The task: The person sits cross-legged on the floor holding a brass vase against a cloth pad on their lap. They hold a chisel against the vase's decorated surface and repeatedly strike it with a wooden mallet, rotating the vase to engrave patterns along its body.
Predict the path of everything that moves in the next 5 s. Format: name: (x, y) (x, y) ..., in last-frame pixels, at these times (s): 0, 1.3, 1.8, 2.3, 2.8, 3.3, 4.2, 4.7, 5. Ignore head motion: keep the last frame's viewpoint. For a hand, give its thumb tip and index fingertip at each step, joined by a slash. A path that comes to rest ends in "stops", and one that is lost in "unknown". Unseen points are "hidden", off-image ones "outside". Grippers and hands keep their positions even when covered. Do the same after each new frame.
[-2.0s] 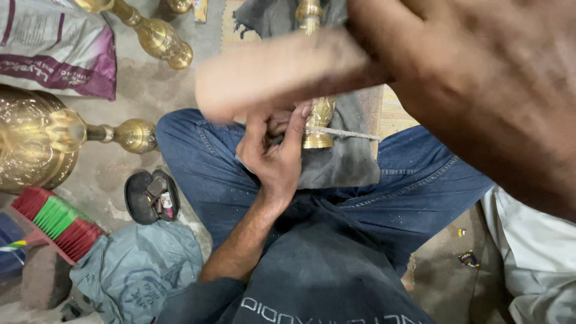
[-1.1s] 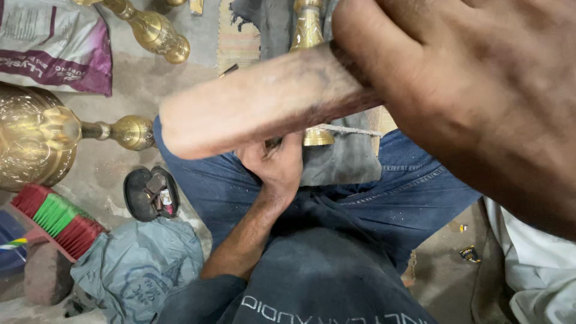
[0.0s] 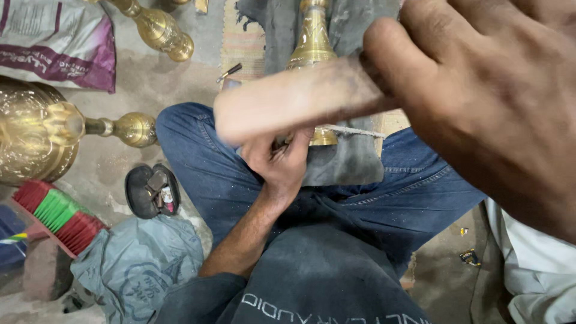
wooden mallet stick: (320, 92) (344, 104) (367, 67) (338, 63) (407, 78) (434, 91) (472, 96) (414, 93) (450, 88)
metal chisel: (283, 140) (284, 150) (275, 118) (273, 60) (342, 118) (356, 105) (358, 105) (354, 105) (353, 103)
engraved brass vase: (314, 56) (314, 56) (314, 56) (333, 118) stops
left hand: (306, 122)/(287, 116) (311, 132)/(301, 123) (292, 120)/(284, 115) (278, 61)/(272, 39) (339, 133)/(344, 104) (348, 129)/(352, 100) (351, 126)/(355, 97) (347, 125)/(349, 100) (346, 125)/(350, 92)
right hand: (401, 82)/(404, 55) (384, 83)/(377, 65) (351, 101)/(371, 60) (321, 109)/(353, 59) (387, 105)/(416, 76) (436, 113)/(452, 98) (437, 119)/(455, 113) (427, 111)/(449, 95) (427, 111)/(457, 98)

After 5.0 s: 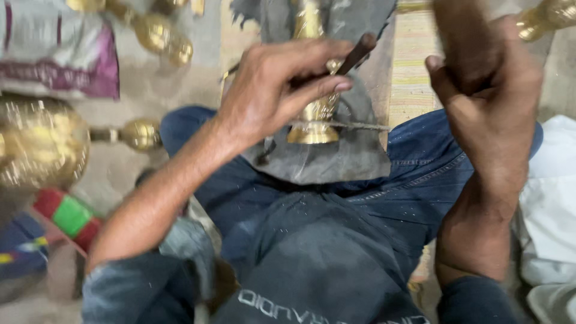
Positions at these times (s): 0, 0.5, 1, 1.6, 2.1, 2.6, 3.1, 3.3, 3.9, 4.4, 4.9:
wooden mallet stick: (465, 43) (461, 45) (427, 37) (505, 33) (481, 37) (425, 40) (424, 38) (423, 39) (496, 33) (418, 42) (425, 37)
right hand: (438, 73)/(473, 55) (445, 75)/(471, 43) (453, 66)/(472, 57) (463, 59)/(493, 28) (445, 69)/(470, 42) (452, 69)/(474, 52) (453, 65)/(471, 51) (449, 70)/(473, 49) (446, 67)/(471, 47) (442, 69)/(464, 44) (458, 65)/(467, 55)

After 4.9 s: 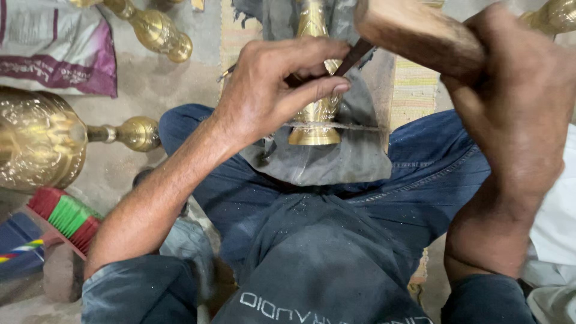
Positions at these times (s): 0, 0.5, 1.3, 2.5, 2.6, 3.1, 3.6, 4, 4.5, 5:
wooden mallet stick: (428, 38) (497, 40) (345, 28) (482, 38) (473, 46) (423, 39) (464, 36) (432, 22) (466, 33) (413, 27)
metal chisel: (350, 60) (346, 60) (267, 34) (349, 61) (351, 61) (348, 64) (346, 63) (345, 59) stops
engraved brass vase: (315, 72) (315, 72) (314, 75) (326, 76) stops
left hand: (340, 88)/(346, 53) (340, 86)/(341, 52) (285, 52)/(274, 25) (347, 88)/(349, 52) (348, 88)/(351, 51) (346, 88)/(346, 55) (346, 89)/(342, 56) (345, 84)/(343, 51) (344, 80)/(339, 53) (344, 83)/(339, 54)
right hand: (460, 68)/(470, 58) (457, 70)/(481, 52) (326, 79)/(354, 1) (454, 59)/(475, 40) (451, 63)/(469, 53) (446, 67)/(467, 46) (441, 55)/(467, 39) (444, 51)/(464, 38) (450, 51)/(466, 43) (445, 43)/(465, 49)

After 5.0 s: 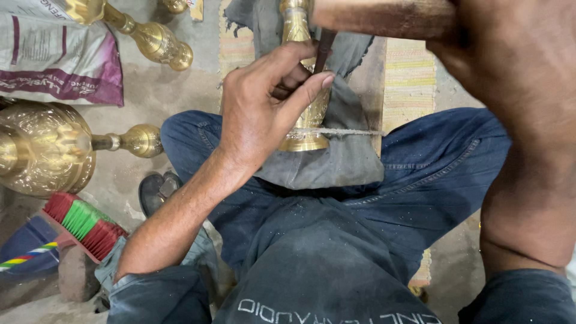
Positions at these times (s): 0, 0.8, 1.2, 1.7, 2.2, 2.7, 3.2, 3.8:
wooden mallet stick: (396, 16) (397, 12) (459, 10) (381, 19) (369, 24) hidden hidden (359, 28)
metal chisel: (322, 54) (321, 56) (317, 57) (313, 63) (307, 71) (298, 71) (297, 70) (297, 76)
left hand: (327, 82)/(318, 53) (327, 80)/(315, 53) (325, 80)/(311, 53) (323, 82)/(305, 56) (319, 83)/(301, 65) (314, 87)/(294, 67) (314, 89)/(297, 66) (311, 87)/(291, 66)
right hand: (431, 30)/(454, 34) (428, 26)/(446, 28) (434, 14)/(449, 21) (434, 24)/(450, 17) (431, 26)/(443, 18) unknown

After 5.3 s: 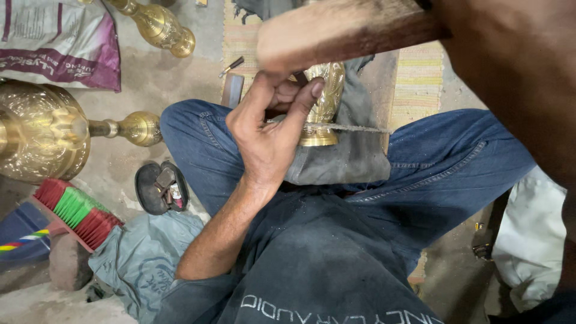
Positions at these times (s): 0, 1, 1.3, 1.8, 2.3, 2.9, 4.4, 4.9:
wooden mallet stick: (360, 31) (402, 14) (356, 32) (389, 24) (389, 45) (499, 26) (360, 39) (351, 32)
metal chisel: (301, 78) (290, 77) (296, 80) (325, 67) (330, 82) (332, 68) outside outside
engraved brass vase: (321, 77) (321, 77) (321, 77) (321, 77) (321, 77) (321, 77) (305, 66) (303, 69)
left hand: (316, 86)/(296, 72) (309, 91)/(290, 71) (310, 89)/(291, 71) (328, 96)/(319, 61) (331, 99)/(328, 71) (333, 96)/(322, 67) outside (272, 1)/outside
right hand: (425, 21)/(432, 14) (420, 24)/(427, 12) (430, 28)/(440, 13) (416, 40)/(446, 18) (430, 41)/(458, 44) (456, 46)/(467, 36) (329, 83)/(347, 24) (321, 89)/(336, 22)

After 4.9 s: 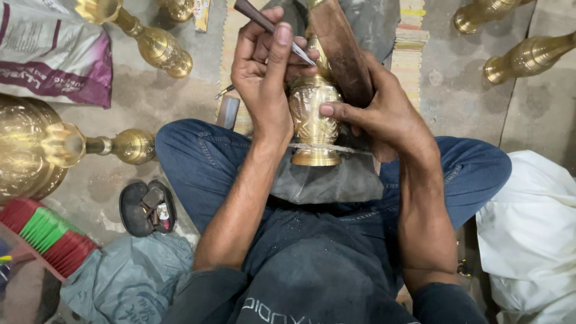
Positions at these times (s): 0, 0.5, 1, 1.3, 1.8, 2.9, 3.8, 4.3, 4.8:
wooden mallet stick: (349, 67) (406, 77) (442, 117) (455, 134) (463, 131) (417, 144) (470, 150) (480, 154) (458, 122)
metal chisel: (276, 33) (356, 115) (363, 113) (367, 118) (367, 126) (365, 133) (364, 139) (363, 143) (297, 63)
engraved brass vase: (315, 97) (325, 80) stops
left hand: (287, 38)/(284, 20) (350, 132)/(360, 103) (352, 133)/(367, 105) (356, 137)/(370, 110) (354, 141)/(370, 117) (350, 145)/(369, 124) (348, 152)/(366, 130) (346, 156)/(363, 136) (308, 96)/(309, 78)
right hand: (323, 114)/(335, 58) (385, 108)/(414, 80) (422, 125)/(445, 119) (423, 124)/(440, 126) (422, 124)/(431, 128) (421, 122)/(429, 130) (424, 126)/(431, 135) (428, 128)/(436, 136) (407, 123)/(420, 125)

